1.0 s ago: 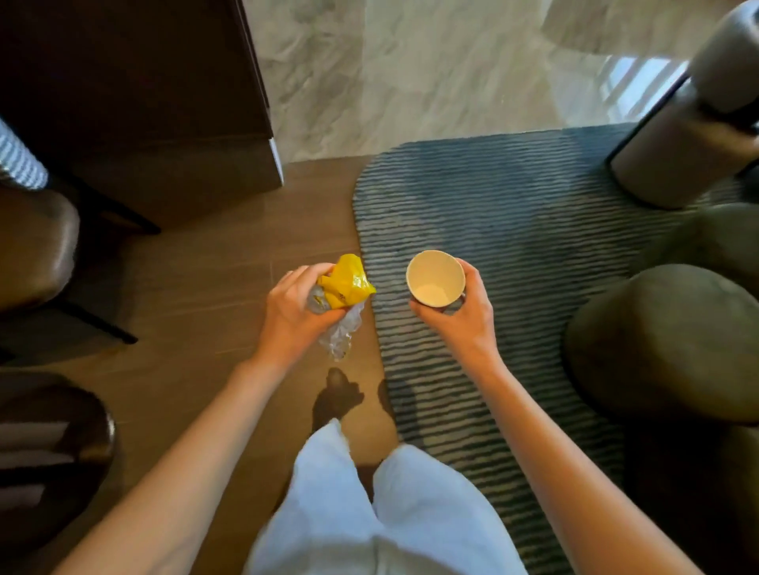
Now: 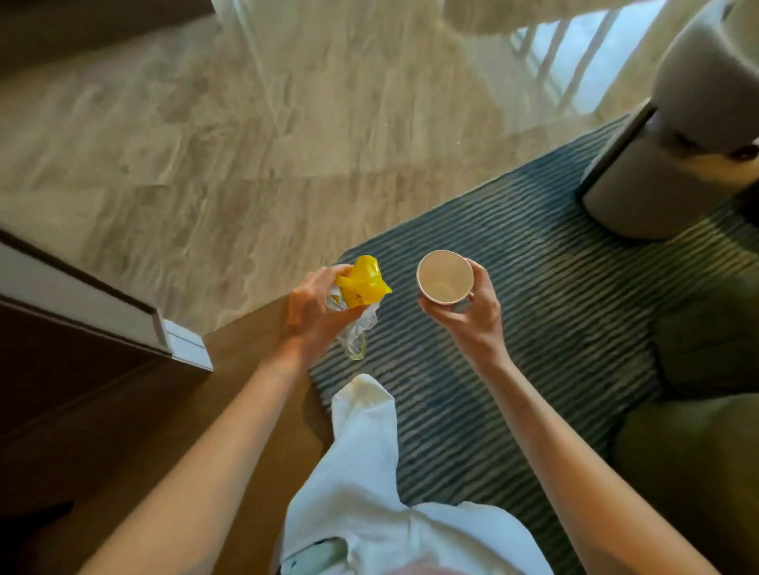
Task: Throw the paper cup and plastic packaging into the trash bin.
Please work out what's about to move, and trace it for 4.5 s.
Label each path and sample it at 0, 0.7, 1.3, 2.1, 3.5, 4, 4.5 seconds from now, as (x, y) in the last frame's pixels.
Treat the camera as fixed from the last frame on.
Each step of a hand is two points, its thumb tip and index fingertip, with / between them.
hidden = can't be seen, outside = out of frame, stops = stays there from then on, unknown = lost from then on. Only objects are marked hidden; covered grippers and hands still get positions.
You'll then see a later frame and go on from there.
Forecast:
paper cup: (445, 279) (541, 56) outside outside outside outside outside
yellow and clear plastic packaging: (359, 298) (475, 42) outside outside outside outside outside
left hand: (369, 300)/(354, 273) (481, 41)/(474, 31) outside outside outside outside outside
right hand: (420, 301)/(455, 263) (519, 66)/(549, 49) outside outside outside outside outside

